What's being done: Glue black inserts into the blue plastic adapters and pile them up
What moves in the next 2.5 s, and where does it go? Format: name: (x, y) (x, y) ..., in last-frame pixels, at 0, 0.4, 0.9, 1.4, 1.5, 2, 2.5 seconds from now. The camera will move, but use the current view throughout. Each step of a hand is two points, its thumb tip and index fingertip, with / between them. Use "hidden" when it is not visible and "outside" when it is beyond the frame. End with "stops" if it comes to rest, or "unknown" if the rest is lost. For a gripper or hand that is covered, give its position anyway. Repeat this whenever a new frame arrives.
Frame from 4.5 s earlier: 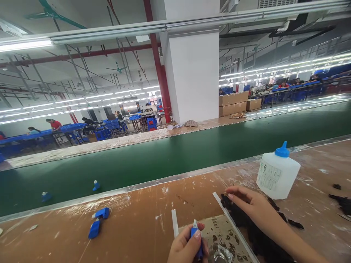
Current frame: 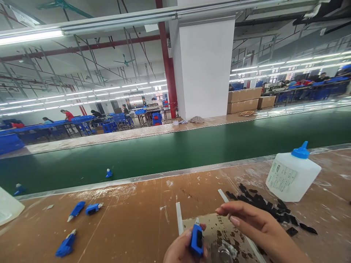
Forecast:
blue plastic adapter: (197, 238) (180, 226) (127, 215) (93, 209) stops
blue plastic adapter: (109, 174) (109, 174) (109, 174) (109, 174) (127, 163) (145, 161) (180, 219)
left hand: (189, 223)/(204, 227) (185, 213)/(188, 223) (129, 200)/(131, 201) (128, 173)/(122, 171) (127, 171)/(121, 169) (134, 166)/(133, 169) (175, 213)/(173, 212)
right hand: (228, 214)/(220, 210) (235, 194)/(228, 194) (235, 206)/(225, 207) (233, 205)/(225, 209) (234, 204)/(227, 208) (235, 208)/(233, 216) (240, 210)/(233, 213)

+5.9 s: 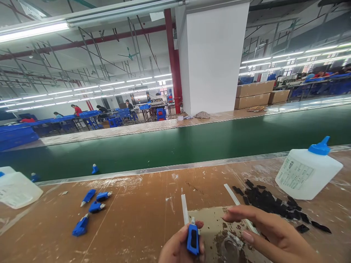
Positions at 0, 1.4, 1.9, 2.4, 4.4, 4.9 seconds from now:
blue plastic adapter: (193, 238) (111, 195) stops
blue plastic adapter: (95, 169) (95, 169) (113, 162) (134, 162) hidden hidden
left hand: (186, 220)/(202, 226) (144, 176)/(138, 171) (119, 161)/(113, 161) (137, 160)/(135, 161) unknown
right hand: (240, 227)/(228, 209) (244, 200)/(238, 199) unknown

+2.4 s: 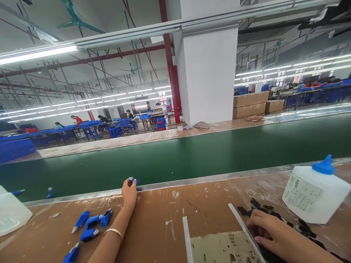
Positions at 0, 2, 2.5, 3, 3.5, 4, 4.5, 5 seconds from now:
blue plastic adapter: (133, 182) hidden hidden outside outside (157, 225) (132, 227) (111, 228)

